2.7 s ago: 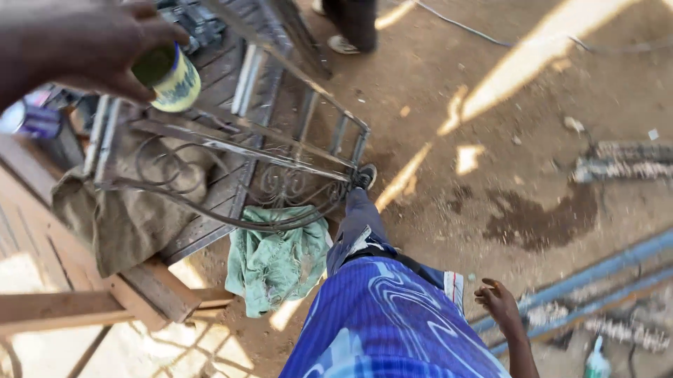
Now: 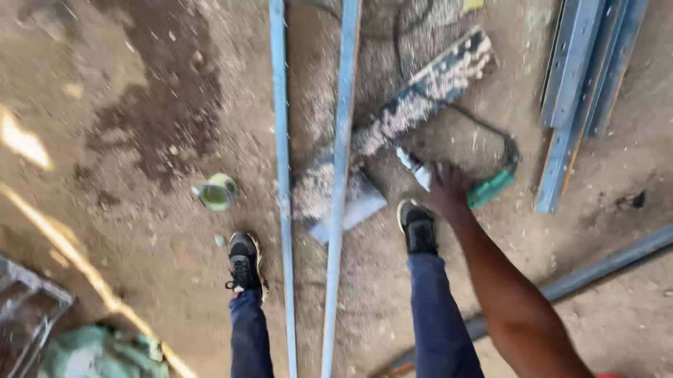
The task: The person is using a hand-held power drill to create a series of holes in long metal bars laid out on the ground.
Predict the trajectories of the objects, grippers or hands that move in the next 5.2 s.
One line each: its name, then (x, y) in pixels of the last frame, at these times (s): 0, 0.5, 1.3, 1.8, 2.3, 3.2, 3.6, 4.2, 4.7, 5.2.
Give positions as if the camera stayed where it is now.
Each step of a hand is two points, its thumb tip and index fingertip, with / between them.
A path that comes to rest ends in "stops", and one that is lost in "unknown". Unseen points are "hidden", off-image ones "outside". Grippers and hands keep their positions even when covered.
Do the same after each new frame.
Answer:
green corded power drill: (447, 183) (464, 199) outside outside (208, 228) (167, 190) (165, 191) (171, 203) (187, 228) (185, 226)
long blue angle-iron bar with rust patches: (340, 178) (340, 178) (340, 178) (340, 178) (340, 178) (346, 184) (348, 176) (354, 172) (354, 178) (354, 178)
right hand: (426, 196)/(438, 168) (452, 208)/(444, 179) outside outside/(342, 351) (275, 248)/(246, 201) (189, 186)/(178, 176) (184, 190)/(171, 185) (188, 193)/(167, 182) (199, 229)/(179, 205) (200, 225)/(186, 205)

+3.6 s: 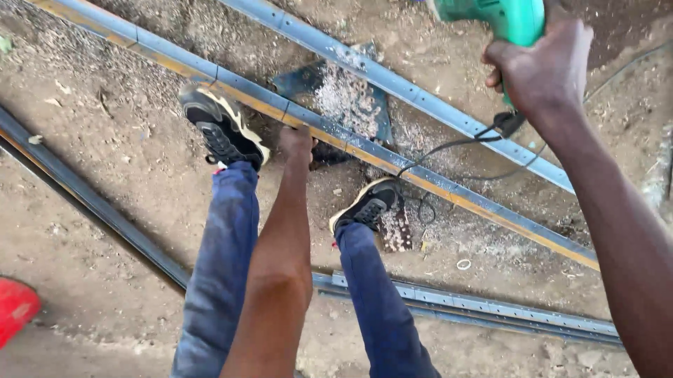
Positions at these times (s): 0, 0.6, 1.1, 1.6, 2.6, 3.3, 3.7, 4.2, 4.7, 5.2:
green corded power drill: (503, 19) (480, 3) outside outside (389, 253) (388, 229) (381, 224) (371, 212) (383, 216) (374, 198)
left hand: (305, 125)/(307, 131) (370, 163)/(376, 175) (275, 146)/(274, 155) (230, 178)/(241, 191) (393, 199)/(377, 212) (397, 191)/(383, 198) (388, 187)/(364, 191) (375, 210)/(360, 206) (360, 208)/(364, 211) (378, 233)/(379, 209)
right hand: (485, 50)/(501, 35) (481, 59)/(507, 30) (433, 40)/(470, 11) (427, 25)/(455, 5) (412, 309)/(422, 274) (392, 276)/(410, 258) (391, 269)/(404, 253) (381, 273)/(390, 246) (391, 266)/(397, 232) (388, 257)/(394, 223)

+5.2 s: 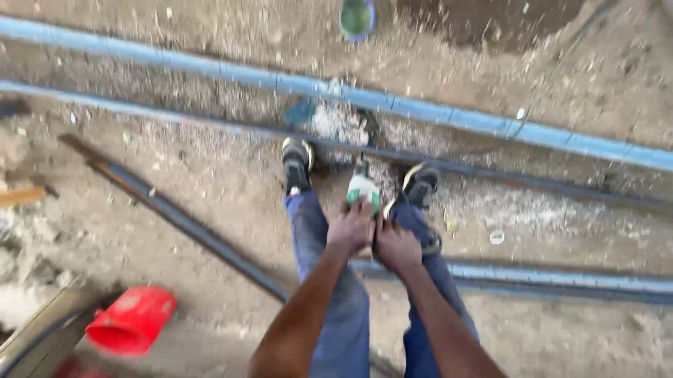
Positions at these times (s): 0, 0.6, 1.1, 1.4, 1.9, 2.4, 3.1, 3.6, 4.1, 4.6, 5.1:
left hand: (373, 226)/(371, 207) (364, 220)/(367, 211) (349, 209)/(355, 208) (364, 216)/(368, 214) (368, 212)/(372, 214) (362, 206)/(367, 209) (359, 203)/(363, 207) stops
right hand: (381, 243)/(381, 217) (367, 247)/(375, 219) (370, 241)/(374, 220) (375, 236)/(377, 219) (379, 234)/(381, 218) (371, 231)/(375, 214) stops

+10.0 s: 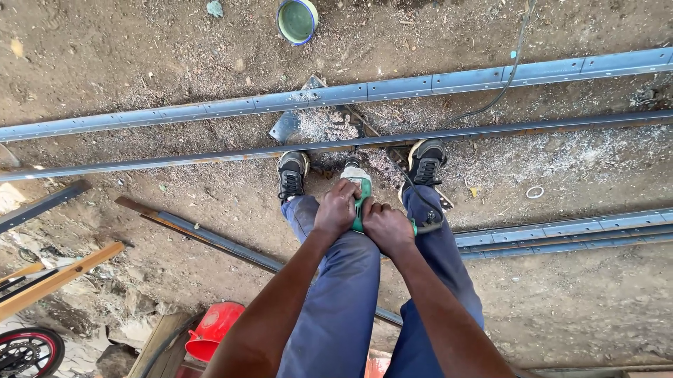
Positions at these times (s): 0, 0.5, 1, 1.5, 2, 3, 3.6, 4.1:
green corded power drill: (356, 185) (359, 185) (356, 196) (354, 211) (349, 221) (353, 210) stops
left hand: (348, 195)/(356, 200) (354, 184)/(351, 190) (377, 183)/(351, 189) (380, 200)/(341, 191) (377, 211)/(338, 204) (367, 208)/(337, 200) stops
right hand: (374, 216)/(374, 198) (377, 214)/(374, 197) (377, 216)/(375, 201) (375, 234)/(370, 215) (372, 254)/(367, 229) (367, 242)/(371, 219) (368, 241)/(372, 218) (373, 240)/(376, 218)

